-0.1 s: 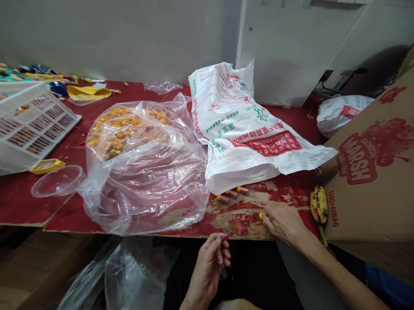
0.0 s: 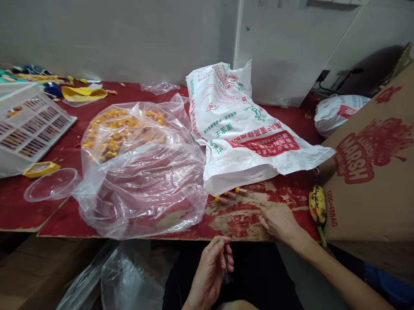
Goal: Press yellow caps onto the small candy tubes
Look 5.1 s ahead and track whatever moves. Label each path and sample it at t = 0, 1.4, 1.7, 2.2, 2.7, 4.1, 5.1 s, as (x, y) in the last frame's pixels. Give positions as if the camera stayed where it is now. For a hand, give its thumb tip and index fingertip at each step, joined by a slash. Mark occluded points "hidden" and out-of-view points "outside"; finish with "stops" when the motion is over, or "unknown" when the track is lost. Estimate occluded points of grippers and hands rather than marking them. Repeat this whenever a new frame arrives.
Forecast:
bunch of yellow-capped candy tubes: (224, 262) (231, 269) (235, 261) (228, 267) (230, 265) (221, 268) (195, 275)
yellow-capped candy tube: (221, 201) (221, 201) (221, 201) (221, 201) (221, 201) (228, 207) (214, 238)
yellow-capped candy tube: (230, 195) (230, 195) (230, 195) (230, 195) (257, 204) hidden hidden
left hand: (226, 237)/(229, 239) (231, 239)/(237, 252) (239, 236)/(242, 244) (227, 245)/(228, 247) (230, 245)/(231, 242) (217, 247)/(221, 243) (190, 265)/(199, 245)
right hand: (262, 215)/(264, 218) (264, 216)/(266, 218) (260, 213)/(263, 219) (241, 216)/(236, 212) (259, 204)/(257, 203) (229, 210)/(230, 211) (225, 245)/(212, 234)

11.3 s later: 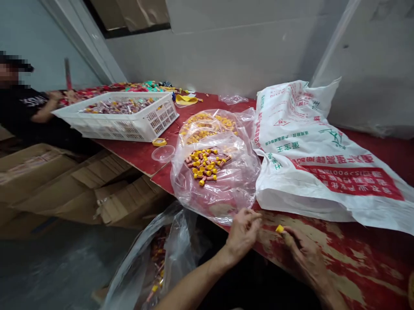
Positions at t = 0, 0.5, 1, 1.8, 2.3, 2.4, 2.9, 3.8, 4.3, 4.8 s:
yellow-capped candy tube: (283, 232) (308, 228) stops
yellow-capped candy tube: hidden hidden (230, 192) (289, 245) (304, 236) (328, 230) (336, 228) (350, 226) stops
yellow-capped candy tube: hidden hidden hidden hidden hidden hidden hidden (271, 215) (285, 230) (289, 237)
clear plastic tube: hidden hidden hidden hidden hidden hidden hidden (304, 224) (300, 246) (315, 246)
left hand: (255, 214)/(260, 218) (210, 178)/(206, 177) (230, 195)/(227, 188) (283, 245)/(283, 235) (263, 223)/(268, 215) (237, 199)/(242, 195) (217, 175)/(217, 179) (270, 214)/(265, 210) (284, 230)/(277, 223) (288, 238)/(277, 231)
right hand: (287, 235)/(283, 229) (322, 217)/(317, 209) (313, 195)/(318, 198) (284, 244)/(277, 240) (310, 237)/(302, 233) (328, 233)/(324, 229) (327, 213)/(321, 207) (319, 236)/(308, 223) (298, 251)/(296, 245) (308, 249)/(312, 238)

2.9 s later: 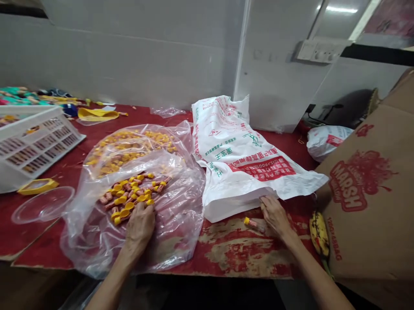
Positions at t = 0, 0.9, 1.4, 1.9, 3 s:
yellow-capped candy tube: (269, 213) (275, 207) stops
yellow-capped candy tube: hidden (215, 235) (226, 242) (233, 247) (230, 299)
clear plastic tube: hidden (247, 226) (246, 251) (256, 244) hidden
left hand: (151, 211)/(154, 214) (213, 236)/(210, 231) (227, 248)/(223, 240) (233, 254)/(225, 248) (217, 237)/(237, 266)
right hand: (262, 204)/(258, 200) (259, 231)/(250, 222) (246, 258)/(244, 252) (251, 252)/(254, 237) outside

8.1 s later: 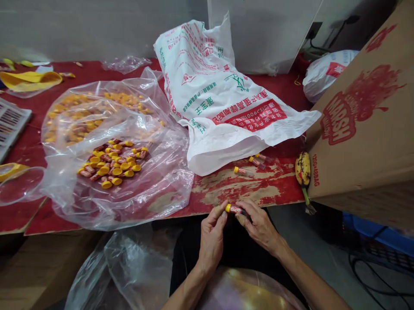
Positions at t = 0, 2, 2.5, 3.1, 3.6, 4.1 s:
yellow-capped candy tube: (234, 209) hidden (243, 172) stops
yellow cap with candy: hidden (143, 190) (160, 200) (201, 194) (218, 196) (235, 205)
clear plastic tube: hidden hidden hidden (238, 178) (245, 196) (247, 210)
left hand: (229, 213)/(229, 202) (142, 192)/(144, 194) (153, 196)/(154, 192) (196, 197)/(194, 190) (212, 198)/(208, 194) (229, 206)/(227, 199)

